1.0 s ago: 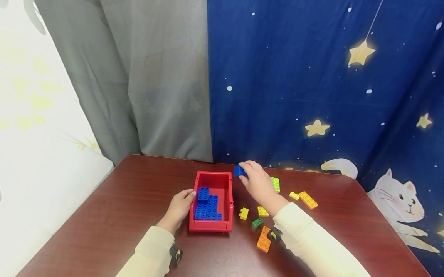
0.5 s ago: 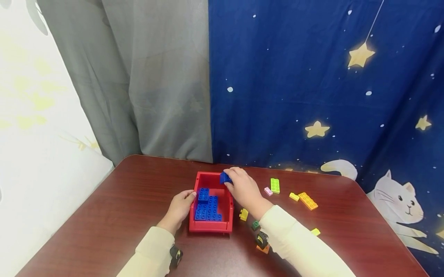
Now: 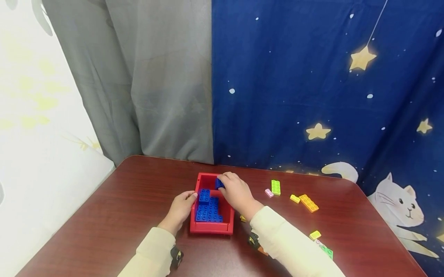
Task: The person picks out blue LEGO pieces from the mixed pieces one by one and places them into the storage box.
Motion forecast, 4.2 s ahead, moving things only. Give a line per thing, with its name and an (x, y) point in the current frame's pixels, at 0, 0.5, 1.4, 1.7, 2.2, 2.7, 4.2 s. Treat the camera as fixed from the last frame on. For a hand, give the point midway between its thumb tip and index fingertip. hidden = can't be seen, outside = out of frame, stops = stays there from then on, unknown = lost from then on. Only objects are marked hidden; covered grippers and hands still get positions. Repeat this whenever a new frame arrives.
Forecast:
small blue LEGO brick: (220, 184) (216, 187) (214, 189) (212, 190) (212, 192) hidden (214, 192)
right hand: (214, 184) (210, 187) (208, 190) (208, 191) (207, 192) (207, 193) (219, 186)

